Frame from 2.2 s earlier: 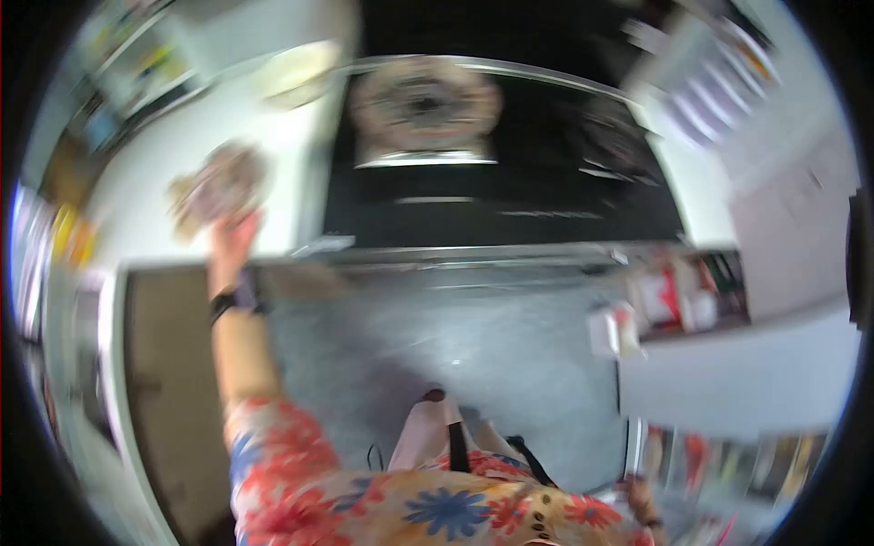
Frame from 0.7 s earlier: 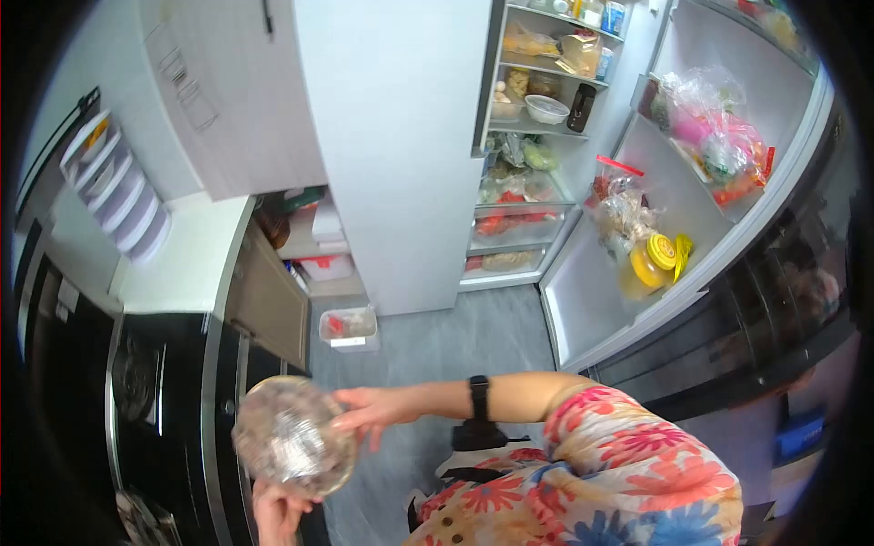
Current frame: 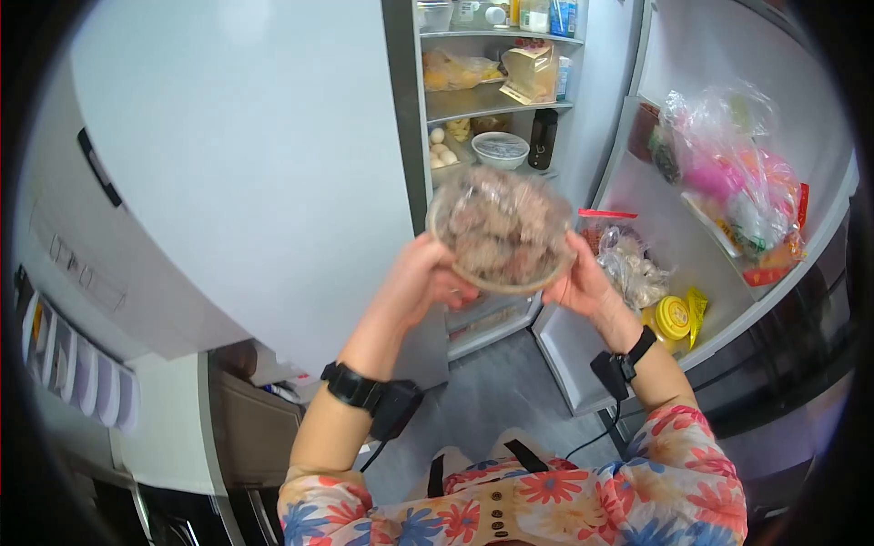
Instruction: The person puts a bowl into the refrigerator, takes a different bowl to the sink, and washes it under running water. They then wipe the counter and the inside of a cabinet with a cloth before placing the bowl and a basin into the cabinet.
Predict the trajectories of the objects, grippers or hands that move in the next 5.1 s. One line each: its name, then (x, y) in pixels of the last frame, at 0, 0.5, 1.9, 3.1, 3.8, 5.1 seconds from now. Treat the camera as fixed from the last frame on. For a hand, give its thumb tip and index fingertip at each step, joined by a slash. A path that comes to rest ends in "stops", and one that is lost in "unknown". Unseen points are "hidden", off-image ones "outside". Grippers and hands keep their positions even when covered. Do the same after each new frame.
plastic-wrapped bowl of meat: (501, 229) (460, 106) (401, 104) (424, 112) (424, 112) hidden
refrigerator door with shelves: (710, 218) (710, 218) (710, 218) (709, 255) (682, 248) (597, 217)
left hand: (450, 254)/(463, 242) (415, 138)/(419, 131) (399, 158)/(379, 144) (407, 444)/(406, 425) (392, 471)/(388, 454) outside
right hand: (569, 229)/(527, 236) (517, 122)/(489, 141) (448, 125)/(434, 142) (696, 388)/(707, 369) (652, 404)/(665, 379) (546, 229)/(551, 231)

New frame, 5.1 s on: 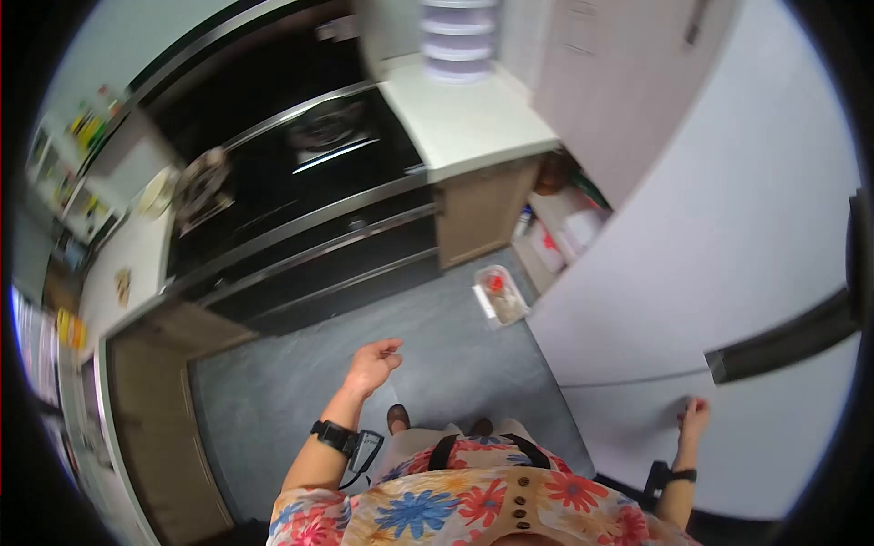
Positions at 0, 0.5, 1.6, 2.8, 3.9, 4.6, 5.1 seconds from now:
refrigerator door with shelves: (710, 437) (264, 136) stops
cream enamel bowl: (157, 191) (157, 191) (227, 168) (137, 350) (138, 421) (148, 402) (128, 378)
steel basin holding rags: hidden (123, 461) (123, 461) (123, 461) (193, 486) (146, 516) (165, 526)
left hand: (401, 357)/(401, 343) (361, 380)/(357, 365) (308, 498)/(305, 492) (230, 515)/(230, 515) (276, 513)/(276, 511) outside outside
right hand: (694, 398)/(692, 403) (614, 327)/(617, 331) (263, 163)/(268, 172) (196, 288)/(204, 296) (187, 363)/(192, 364) (195, 341)/(200, 344) (190, 327)/(195, 332)

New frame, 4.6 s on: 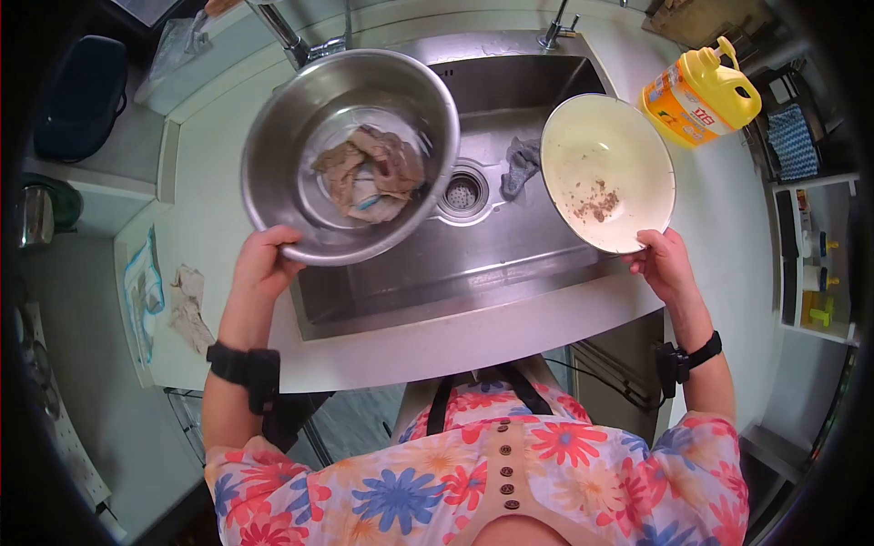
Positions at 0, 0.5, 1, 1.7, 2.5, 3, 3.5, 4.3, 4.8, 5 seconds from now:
cream enamel bowl: (608, 173) (618, 160) (662, 177) (623, 232) (633, 288) (599, 292) (612, 274) (603, 299) (581, 291) (559, 283)
steel basin holding rags: (350, 157) (262, 182) (239, 183) hidden hidden hidden hidden hidden hidden hidden
left hand: (295, 233)/(294, 227) (234, 278)/(226, 269) (226, 292)/(218, 272) (581, 219)/(560, 203) (609, 262)/(600, 271) (575, 258)/(560, 262) (601, 240)/(595, 233) (592, 268)/(566, 293) (570, 315)/(558, 306) (537, 314)/(521, 296)
right hand: (643, 235)/(631, 226) (653, 218)/(639, 211) (681, 235)/(668, 226) (641, 277)/(627, 259) (640, 335)/(642, 328) (602, 324)/(606, 321) (638, 286)/(618, 302) (610, 332)/(611, 331) (626, 354)/(630, 330) (624, 366)/(629, 345)

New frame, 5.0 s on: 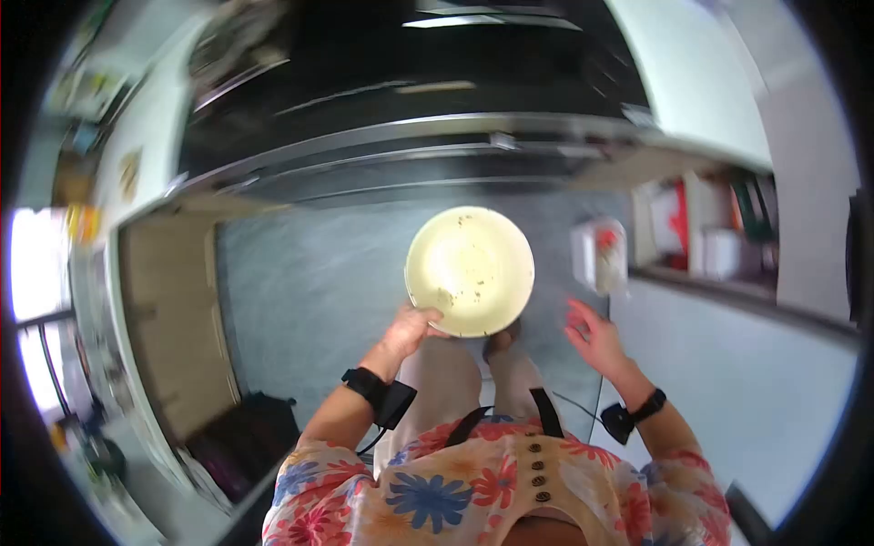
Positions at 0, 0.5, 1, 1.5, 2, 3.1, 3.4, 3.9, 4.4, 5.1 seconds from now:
cream enamel bowl: (470, 272) (502, 433) (397, 425) (293, 367) (289, 307) (309, 283) (302, 278) (309, 266) (307, 274) (313, 268)
gray scrubbing cloth: (367, 109) (367, 109) (367, 109) (367, 109) (367, 109) (354, 285) (337, 295) (340, 296) (359, 268) (325, 285)
left hand: (439, 320)/(436, 299) (491, 452)/(484, 438) (391, 448)/(398, 428) (295, 393)/(308, 379) (289, 333)/(300, 320) (315, 316)/(303, 297) (307, 310)/(315, 301) (308, 297)/(313, 286) (295, 296)/(286, 281) (311, 296)/(309, 278)
right hand: (573, 338)/(576, 313) (606, 455)/(607, 447) (612, 408)/(614, 395) (332, 367)/(301, 348) (198, 221)/(189, 231) (358, 313)/(341, 306) (339, 311)/(334, 303) (344, 301)/(330, 300) (361, 279)/(350, 282) (331, 293)/(334, 292)

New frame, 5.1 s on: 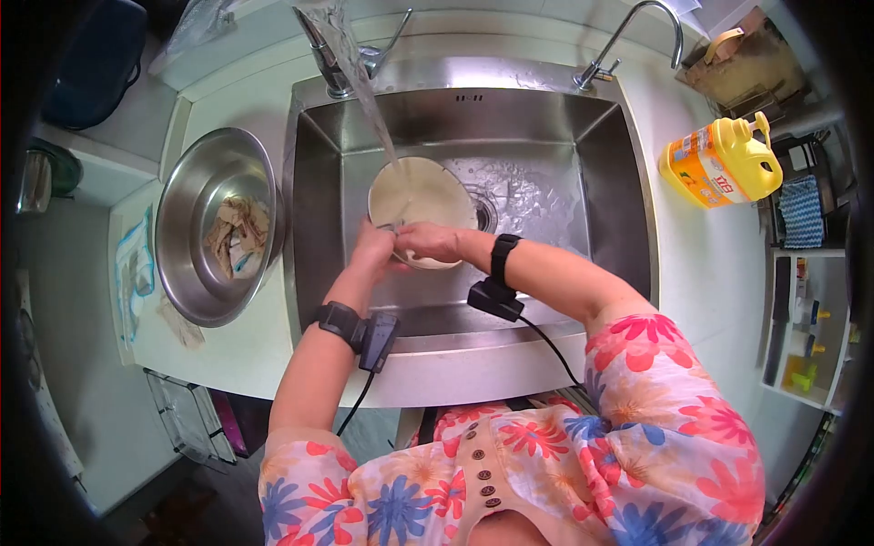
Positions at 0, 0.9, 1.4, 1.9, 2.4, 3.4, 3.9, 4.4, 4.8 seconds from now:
cream enamel bowl: (422, 209) (413, 214) (420, 229) (420, 204) (443, 214) (407, 251) (429, 230) (458, 230) (482, 210)
gray scrubbing cloth: (395, 235) (477, 233) (472, 204) (568, 221) (570, 225) (577, 235) (555, 226) (528, 232) (575, 196)
chrome faucet lever: (395, 35) (395, 35) (395, 35) (395, 35) (395, 35) (406, 39) (416, 39) stops
left hand: (396, 236)/(393, 214) (369, 227)/(360, 185) (370, 235)/(364, 195) (383, 238)/(387, 232) (401, 233)/(389, 227) (408, 266)/(409, 260) (410, 277)/(421, 270) (451, 226)/(444, 225) (474, 231)/(461, 232)
right hand: (404, 249)/(396, 248) (488, 238)/(482, 235) (474, 210)/(462, 193) (577, 215)/(565, 206) (494, 210)/(483, 212) (410, 59)/(406, 42) (570, 234)/(562, 221) (522, 213)/(518, 207) (556, 200)/(547, 188)

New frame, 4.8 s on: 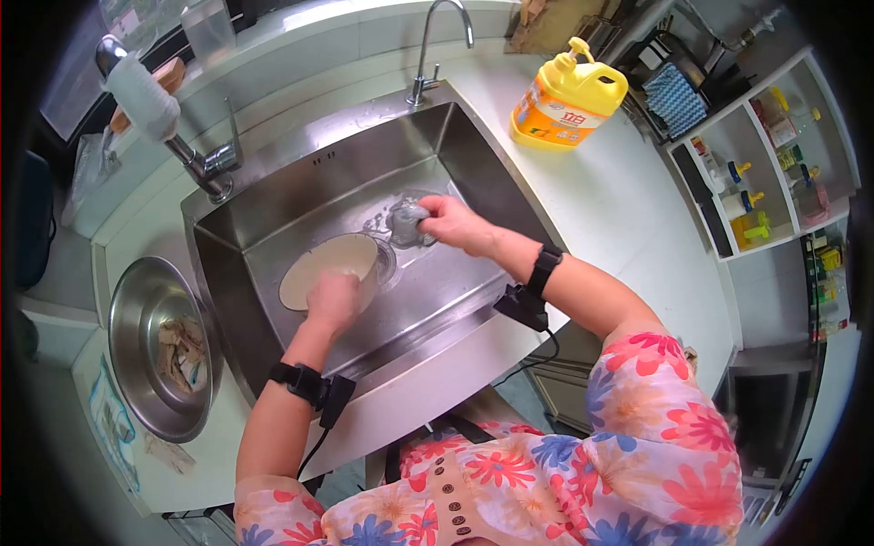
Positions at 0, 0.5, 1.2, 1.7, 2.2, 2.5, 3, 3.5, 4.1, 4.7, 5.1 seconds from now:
cream enamel bowl: (332, 272) (284, 341) (284, 341) (284, 341) (284, 341) (284, 341) (284, 341) (284, 341) (314, 307) (422, 232) (485, 216)
gray scrubbing cloth: (407, 222) (438, 210) (411, 226) (420, 237) (428, 178) (484, 125) (480, 111) (375, 290) (407, 237) (413, 156) (460, 142)
left hand: (360, 286)/(352, 291) (409, 249)/(404, 227) (401, 218)/(397, 206) (391, 243)/(400, 214) (407, 182)/(426, 182) (430, 115)/(459, 106) (429, 94)/(464, 83) (385, 249)/(394, 253) (369, 324)/(359, 319) (383, 209)/(385, 212) (419, 198)/(413, 214)
right hand: (421, 227)/(411, 220) (443, 196)/(436, 202) (426, 208)/(420, 194) (435, 236)/(428, 222) (444, 223)/(435, 213) (521, 91)/(488, 48) (496, 102)/(460, 55) (402, 251)/(393, 246) (423, 219)/(411, 222) (376, 201)/(375, 175) (428, 169)/(416, 167)

